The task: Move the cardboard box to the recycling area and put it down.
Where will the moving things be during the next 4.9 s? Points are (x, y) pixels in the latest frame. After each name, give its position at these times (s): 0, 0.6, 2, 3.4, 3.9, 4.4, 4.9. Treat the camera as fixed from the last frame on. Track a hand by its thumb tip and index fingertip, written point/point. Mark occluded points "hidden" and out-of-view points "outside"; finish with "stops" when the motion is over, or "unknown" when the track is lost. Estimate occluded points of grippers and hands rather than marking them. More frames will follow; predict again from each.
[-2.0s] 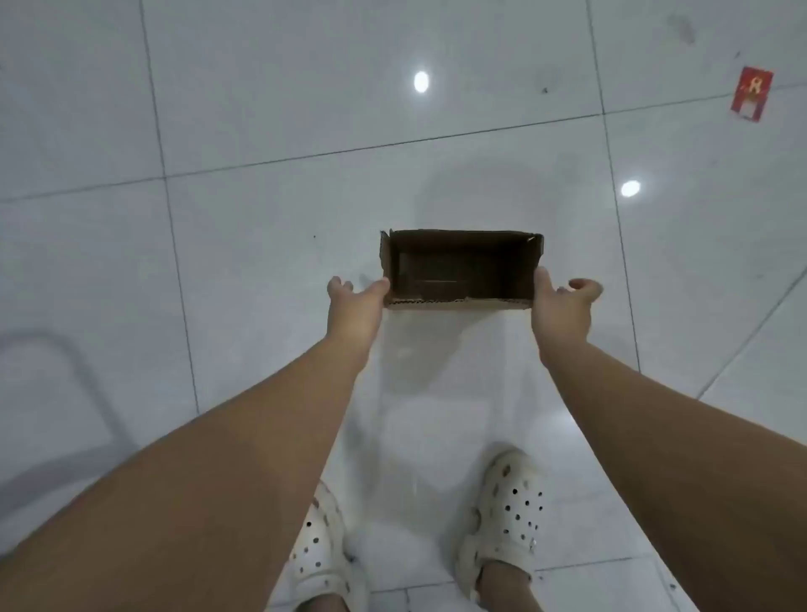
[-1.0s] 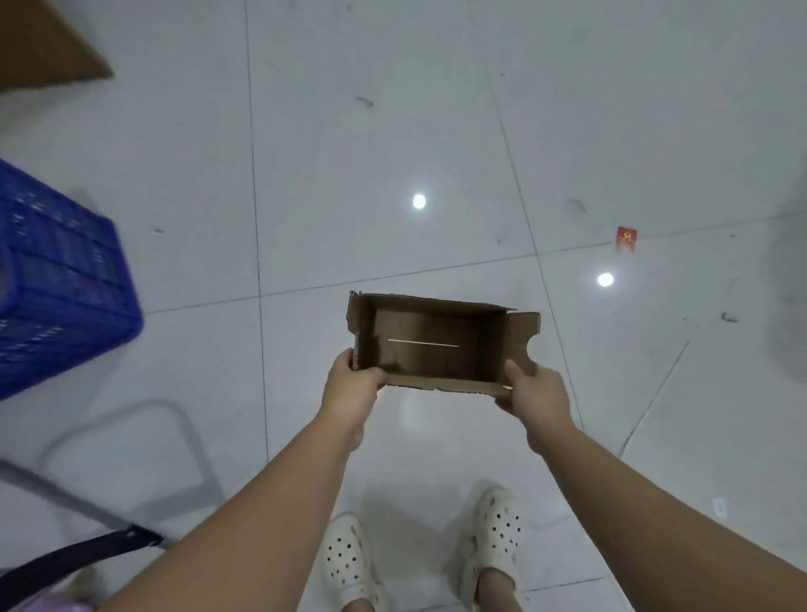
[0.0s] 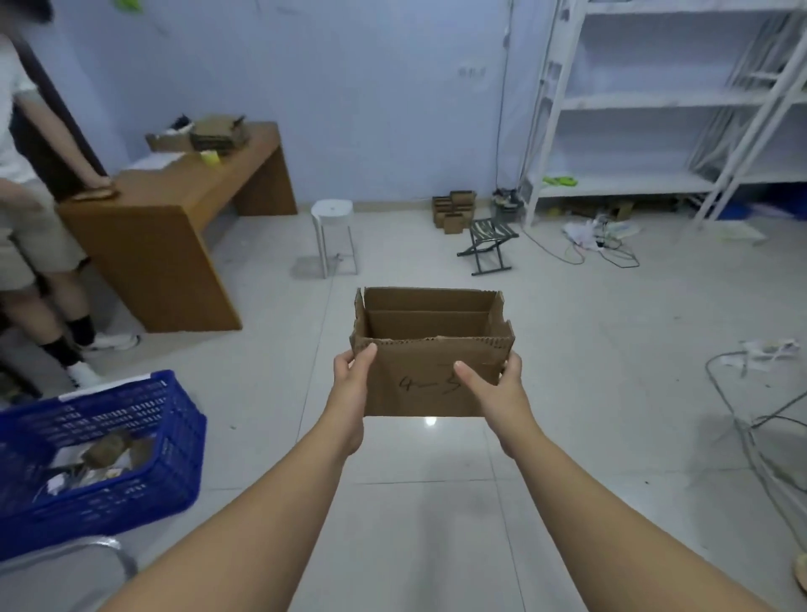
cardboard box marked 4-3: (431, 353) (389, 254) (470, 110) (472, 114) (457, 121) stops
left hand: (369, 342)/(367, 349) (342, 239)/(346, 234) (447, 118)/(445, 107) (451, 98)/(458, 105) (438, 119)/(442, 119) (431, 119)/(436, 124) (434, 113)/(439, 124)
right hand: (458, 360)/(494, 340) (429, 267)/(447, 228) (494, 122)/(503, 100) (495, 102)/(488, 114) (477, 107)/(469, 117) (468, 112)/(463, 123) (465, 113)/(464, 121)

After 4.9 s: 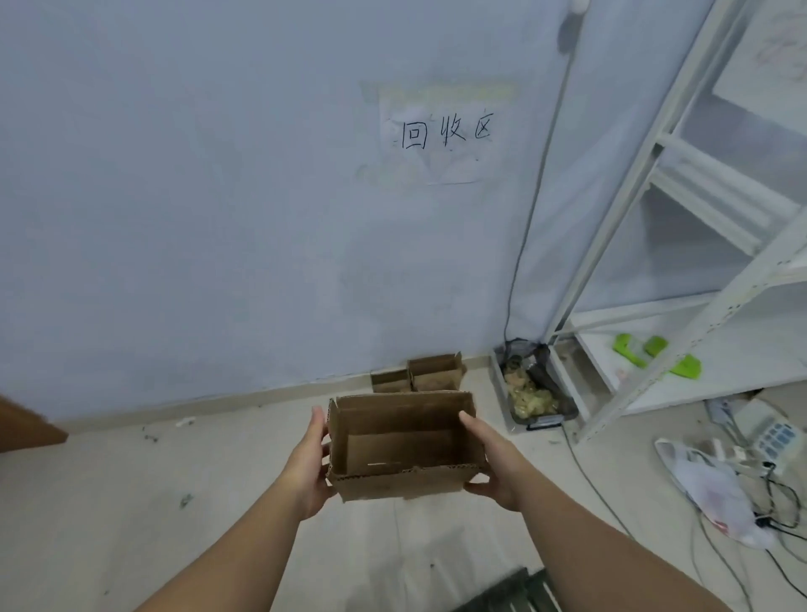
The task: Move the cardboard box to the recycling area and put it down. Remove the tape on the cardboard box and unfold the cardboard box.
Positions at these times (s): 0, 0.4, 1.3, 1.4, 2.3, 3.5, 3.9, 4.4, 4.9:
cardboard box marked 4-3: (405, 445) (412, 343) (449, 311) (462, 321) (486, 430) (473, 468) (478, 479) (468, 465) (465, 476)
left hand: (318, 405)/(348, 421) (350, 308)/(374, 332) (388, 291)/(412, 306) (414, 303)/(425, 321) (451, 435)/(447, 429) (462, 469)/(450, 457) (459, 475)/(462, 474) (443, 466)/(446, 468) (449, 474)/(434, 477)
right hand: (456, 414)/(454, 418) (456, 347)/(452, 330) (494, 297)/(488, 303) (498, 305)/(491, 312) (518, 419)/(507, 417) (485, 460)/(490, 445) (490, 464)/(484, 452) (485, 445)/(494, 439) (487, 450)/(486, 464)

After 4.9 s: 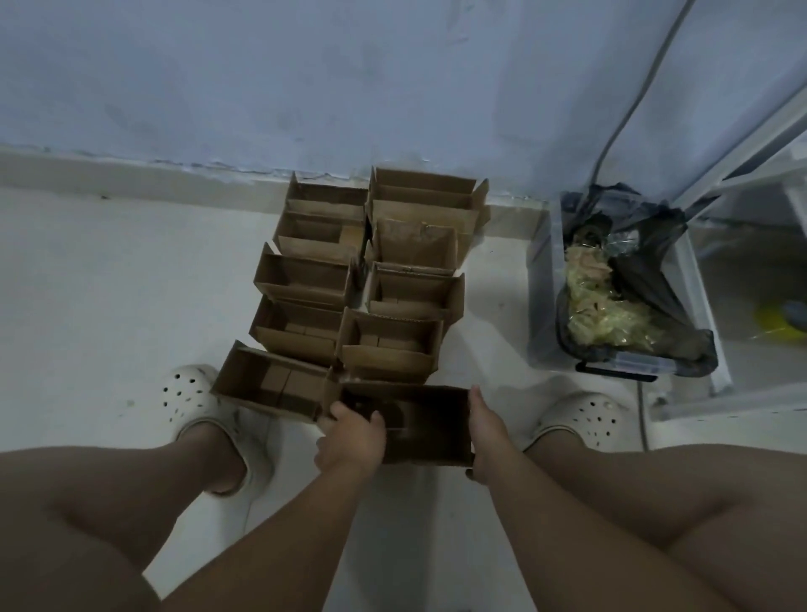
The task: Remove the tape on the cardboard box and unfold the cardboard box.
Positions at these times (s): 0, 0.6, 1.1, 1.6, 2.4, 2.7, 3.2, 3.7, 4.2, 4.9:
cardboard box marked 4-3: (410, 424) (413, 484) (412, 494) (418, 435) stops
left hand: (373, 411)/(344, 406) (358, 396)/(362, 421) (358, 418)/(355, 457) (366, 405)/(366, 404) (354, 409)/(349, 434) (366, 416)/(363, 447) (364, 415)/(361, 443) (362, 416)/(355, 447) (366, 414)/(354, 446) (365, 415)/(345, 429)
right hand: (476, 386)/(464, 410) (477, 443)/(472, 461) (470, 421)/(460, 442) (482, 399)/(481, 401) (461, 416)/(468, 409) (462, 419)/(468, 411) (457, 417)/(459, 429) (456, 420)/(458, 434) (455, 421)/(461, 429) (459, 422)/(475, 438)

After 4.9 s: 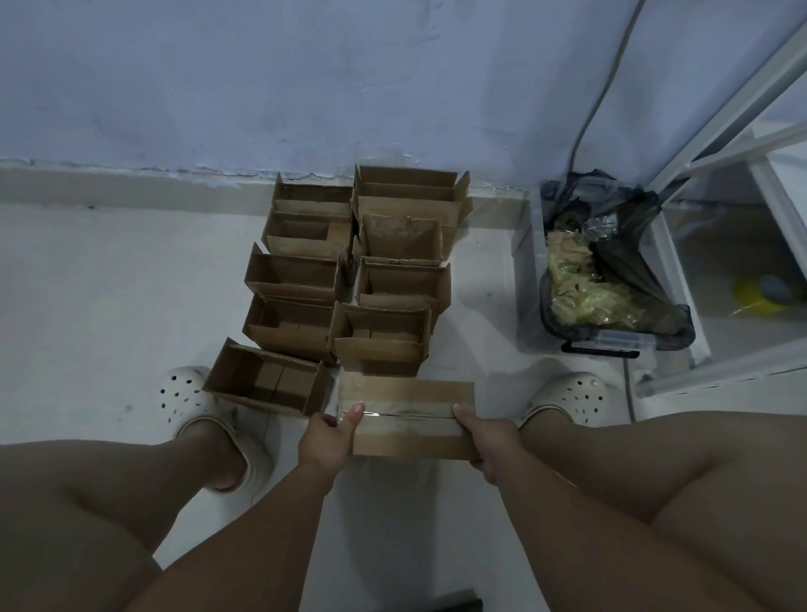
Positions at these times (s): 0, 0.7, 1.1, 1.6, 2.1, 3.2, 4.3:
cardboard box marked 4-3: (407, 419) (408, 413) (405, 411) (407, 408) (393, 407) (395, 412) (382, 404)
strip of clear packing tape: (407, 416) (408, 412) (405, 410) (407, 404) (392, 406) (405, 412) (388, 403)
left hand: (359, 403)/(341, 419) (357, 400)/(341, 416) (356, 399)/(339, 414) (358, 400)/(336, 409) (428, 436)/(431, 392) (416, 452)/(439, 402) (428, 427)/(426, 393)
right hand: (451, 405)/(467, 420) (447, 404)/(449, 415) (445, 400)/(448, 412) (464, 410)/(458, 410) (471, 413)/(462, 415) (476, 400)/(491, 395) (423, 402)/(417, 394)

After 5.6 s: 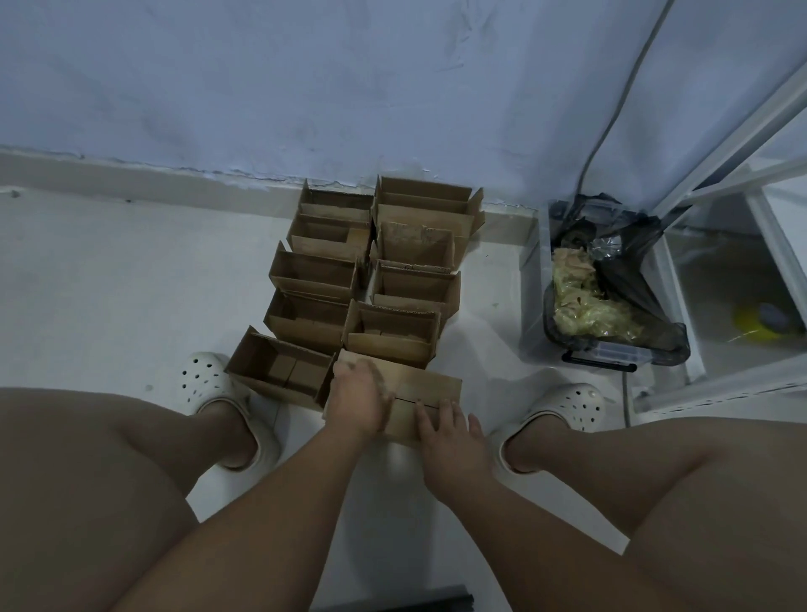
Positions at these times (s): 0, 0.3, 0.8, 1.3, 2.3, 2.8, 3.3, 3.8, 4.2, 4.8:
cardboard box marked 4-3: (396, 399) (407, 395) (459, 396) (446, 402) (444, 404) (455, 402) (444, 397) stops
strip of clear packing tape: (366, 377) (355, 382) (386, 389) (363, 405) (355, 418) (417, 372) (444, 368) (550, 291) (614, 277) hidden
left hand: (391, 387)/(368, 371) (378, 378)/(363, 387) (389, 379)/(393, 391) (351, 382)/(363, 384) (344, 391)/(350, 389) (424, 375)/(409, 356) (431, 399)/(442, 388) (429, 415)/(446, 389) (429, 417)/(439, 414) (465, 425)/(453, 421)
right hand: (430, 442)/(422, 395) (432, 440)/(425, 389) (430, 434)/(422, 372) (433, 450)/(421, 389) (430, 450)/(421, 389) (421, 391)/(433, 362) (457, 346)/(449, 371) (558, 299)/(553, 292) (606, 288)/(607, 274) (515, 355)/(507, 344)

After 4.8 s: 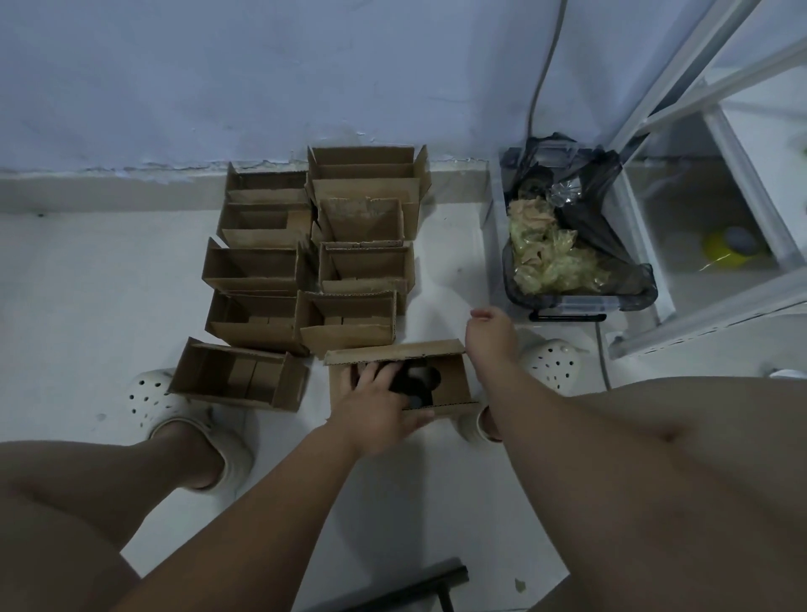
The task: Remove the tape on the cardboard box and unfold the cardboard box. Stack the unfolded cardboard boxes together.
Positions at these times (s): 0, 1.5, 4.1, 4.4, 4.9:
cardboard box marked 4-3: (398, 380) (420, 408) (401, 436) stops
small open cardboard box: (238, 375) (238, 375) (231, 378) (295, 379) (357, 382)
left hand: (429, 410)/(420, 405) (356, 417)/(348, 418) (249, 371)/(240, 372) (248, 363)/(240, 360) (283, 374)/(277, 383)
right hand: (476, 325)/(468, 314) (495, 382)/(484, 373) (406, 401)/(398, 403) (411, 389)/(404, 401) (409, 367)/(419, 379)

